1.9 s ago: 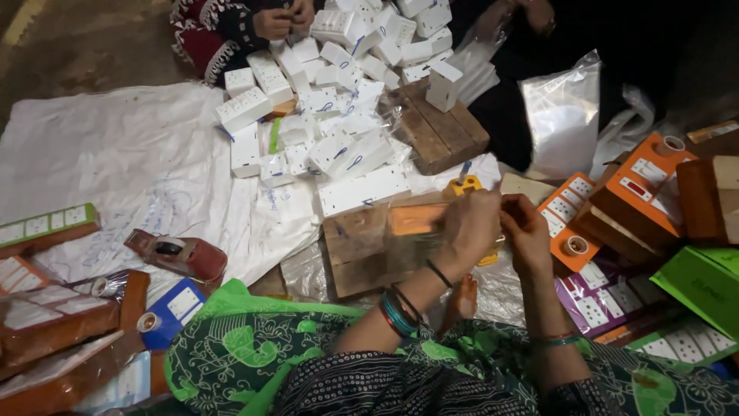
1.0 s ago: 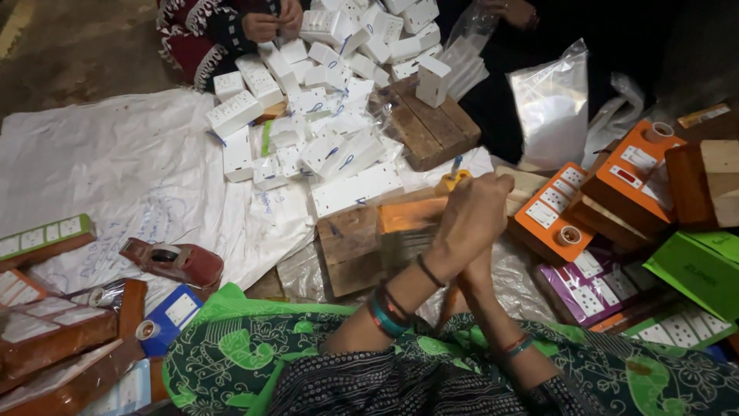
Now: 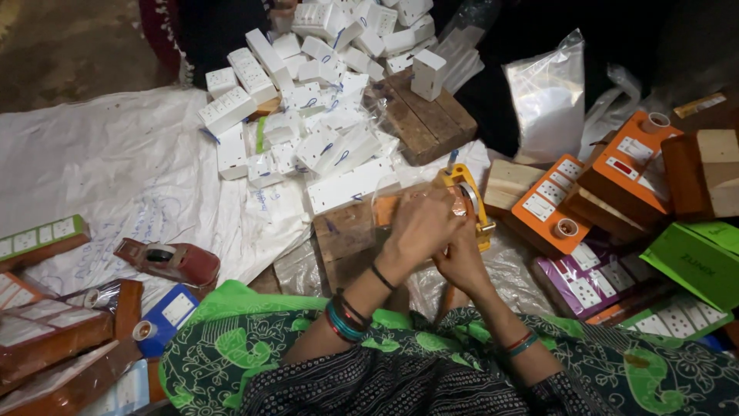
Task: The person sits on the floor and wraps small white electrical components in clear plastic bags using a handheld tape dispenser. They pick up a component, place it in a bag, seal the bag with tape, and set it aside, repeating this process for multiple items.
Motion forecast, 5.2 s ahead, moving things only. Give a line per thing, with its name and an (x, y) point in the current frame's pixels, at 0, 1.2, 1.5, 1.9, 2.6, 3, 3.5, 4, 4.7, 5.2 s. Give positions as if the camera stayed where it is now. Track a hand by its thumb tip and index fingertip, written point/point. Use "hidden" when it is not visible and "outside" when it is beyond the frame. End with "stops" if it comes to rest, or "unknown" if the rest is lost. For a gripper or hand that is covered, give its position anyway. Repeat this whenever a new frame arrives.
orange wooden switchboard in clear plastic wrap: (416, 220) (405, 218) (402, 216) (399, 218) (420, 212) (420, 209) (413, 214) (423, 203) (415, 199) (410, 203)
left hand: (464, 219)/(450, 200) (384, 226)/(364, 202) (377, 232)/(370, 209) (387, 222)/(388, 213) (389, 198)/(393, 181) (395, 200)/(405, 189) (441, 219)/(440, 182) (440, 206)/(442, 195) (433, 206)/(435, 189) (490, 180)/(478, 130)
right hand: (431, 247)/(427, 225) (456, 224)/(442, 199) (448, 224)/(438, 197) (439, 220)/(436, 206) (451, 185)/(447, 175) (453, 187)/(444, 180) (454, 191)/(444, 181) (459, 221)/(450, 201) (476, 200)/(478, 194) (505, 176)/(495, 171)

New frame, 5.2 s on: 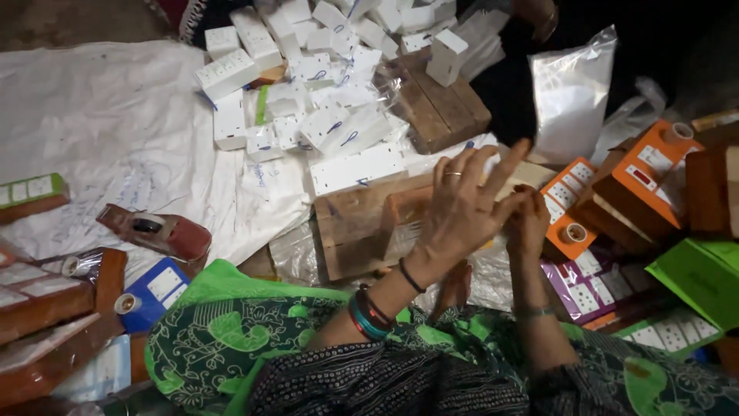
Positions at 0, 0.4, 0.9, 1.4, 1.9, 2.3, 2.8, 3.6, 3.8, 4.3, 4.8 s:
orange wooden switchboard in clear plastic wrap: (434, 215) (442, 215) (445, 209) (448, 208) (449, 208) (448, 213) (446, 216) (454, 213) stops
left hand: (526, 199)/(521, 144) (515, 194)/(511, 145) (527, 215)/(509, 205) (489, 214)/(488, 196) (479, 217)/(480, 201) (480, 215)/(480, 205) (488, 199)/(468, 195) (488, 178)/(479, 176) (491, 171)/(488, 172) (491, 181)/(490, 180) (489, 198)/(490, 192)
right hand: (526, 189)/(514, 182) (520, 200)/(487, 183) (471, 225)/(474, 202) (468, 245)/(463, 221) (518, 216)/(515, 189) (487, 216)/(486, 204) (482, 194)/(486, 192) (487, 184)/(496, 177) stops

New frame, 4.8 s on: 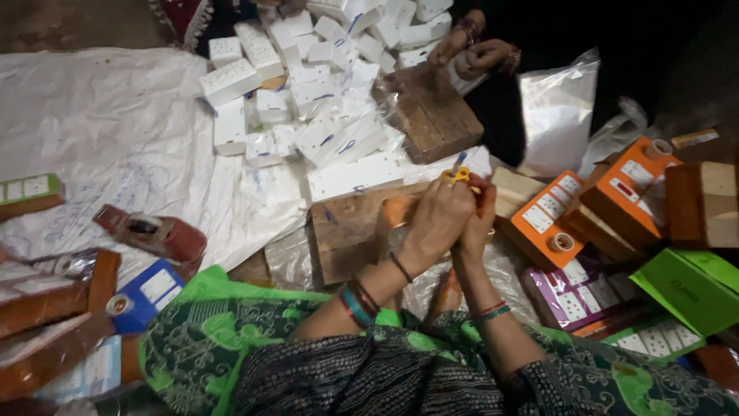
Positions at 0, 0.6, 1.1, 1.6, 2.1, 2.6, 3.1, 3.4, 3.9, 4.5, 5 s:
orange wooden switchboard in clear plastic wrap: (427, 220) (416, 214) (417, 201) (417, 211) (424, 215) (418, 218) (418, 216) (418, 222) (435, 221) (439, 223) (425, 225)
left hand: (460, 201)/(461, 196) (436, 222)/(446, 198) (440, 200)/(443, 183) (442, 211)/(447, 197) (449, 217)/(452, 204) (452, 221)/(448, 206) (445, 221)/(453, 193) (450, 222)/(451, 194) (474, 228)/(471, 195) (412, 253)/(379, 212) (418, 253)/(391, 236)
right hand: (465, 190)/(468, 181) (492, 204)/(496, 203) (466, 198)/(465, 195) (486, 215)/(481, 216) (471, 241)/(466, 241) (466, 203)/(465, 201) (458, 201)/(468, 196) (459, 219)/(468, 213) (465, 239)/(464, 220) (451, 250)/(452, 246) (427, 286)/(427, 273)

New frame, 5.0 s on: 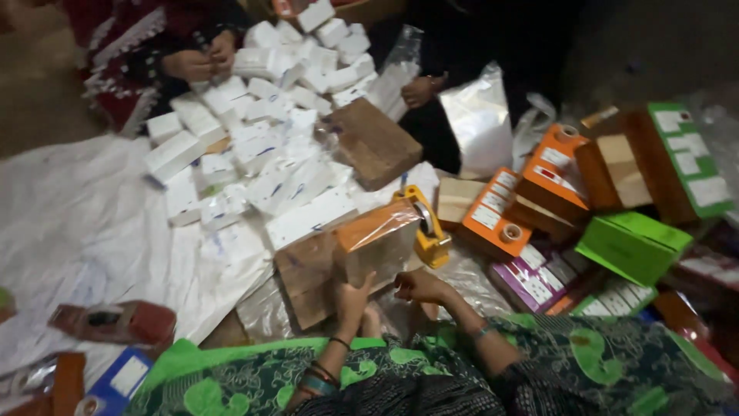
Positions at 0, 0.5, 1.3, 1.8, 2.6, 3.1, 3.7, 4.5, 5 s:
left hand: (378, 268)/(350, 258) (367, 270)/(337, 256) (362, 272)/(335, 263) (372, 274)/(330, 254) (370, 259)/(356, 240) (370, 244)/(363, 231) (359, 231)/(329, 205) (371, 243)/(360, 235) (365, 244)/(359, 233)
right hand: (394, 297)/(393, 285) (401, 293)/(399, 284) (400, 291)/(395, 279) (405, 287)/(398, 281) (404, 287)/(400, 279) (400, 285)/(394, 275) (402, 281)/(401, 274) (405, 281)/(403, 274) (447, 221)/(453, 220)

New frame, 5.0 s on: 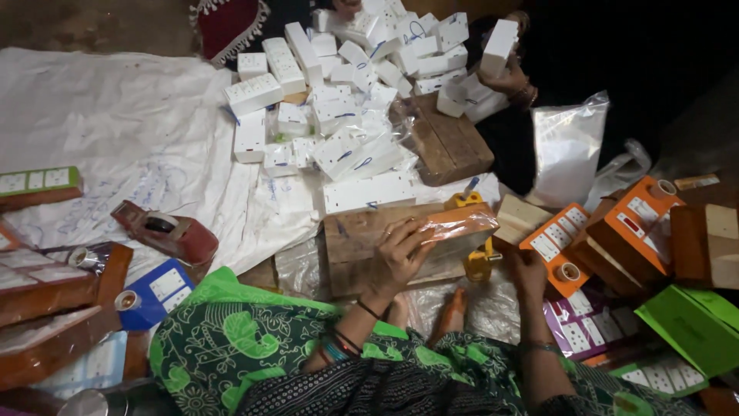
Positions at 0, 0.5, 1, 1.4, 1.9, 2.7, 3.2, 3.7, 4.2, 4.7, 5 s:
orange wooden switchboard in clear plastic wrap: (448, 233) (446, 224) (448, 221) (446, 222) (449, 224) (454, 222) (449, 223) (443, 229) (442, 227) (448, 220) (452, 218)
left hand: (431, 244)/(430, 231) (433, 244)/(433, 235) (434, 239)/(434, 234) (435, 241)/(434, 234) (435, 244)/(434, 237) (437, 248)/(440, 229) (440, 246)/(442, 232) (433, 259)/(400, 222) (423, 267)/(395, 221) (463, 241)/(447, 186) (458, 239)/(443, 196)
right hand: (508, 246)/(514, 247) (496, 241)/(496, 238) (489, 226)/(488, 227) (493, 257)/(492, 231) (495, 239)/(491, 236) (445, 236)/(458, 228) (437, 258)/(444, 244) (450, 269)/(450, 268) (452, 273)/(452, 269) (506, 240)/(509, 236) (493, 241)/(493, 232)

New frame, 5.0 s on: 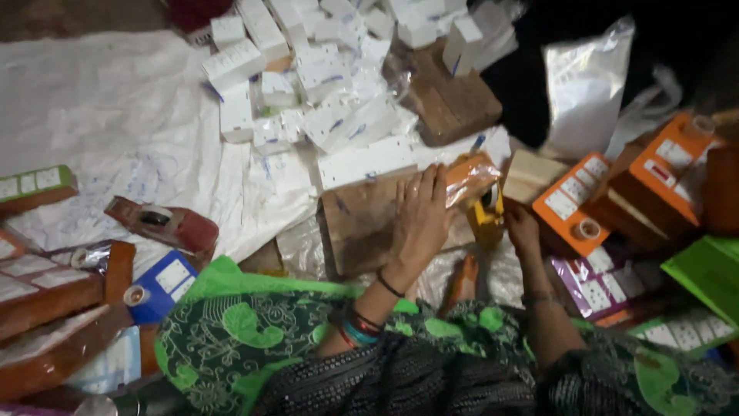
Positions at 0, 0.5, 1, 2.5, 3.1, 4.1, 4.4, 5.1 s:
orange wooden switchboard in clear plastic wrap: (453, 188) (457, 192) (460, 189) (462, 189) (457, 193) (457, 192) (442, 215) (424, 219)
left hand: (460, 211)/(441, 165) (456, 210)/(434, 168) (457, 210)/(444, 168) (457, 210)/(452, 176) (454, 220)/(429, 178) (438, 233)/(412, 205) (440, 230)/(416, 194) (370, 205)/(368, 197)
right hand: (502, 204)/(501, 194) (522, 232)/(520, 232) (493, 234)/(492, 236) (467, 213)/(485, 203) (449, 238)/(452, 222) (455, 241)/(455, 241) (457, 246)/(457, 244) (464, 245)/(463, 243)

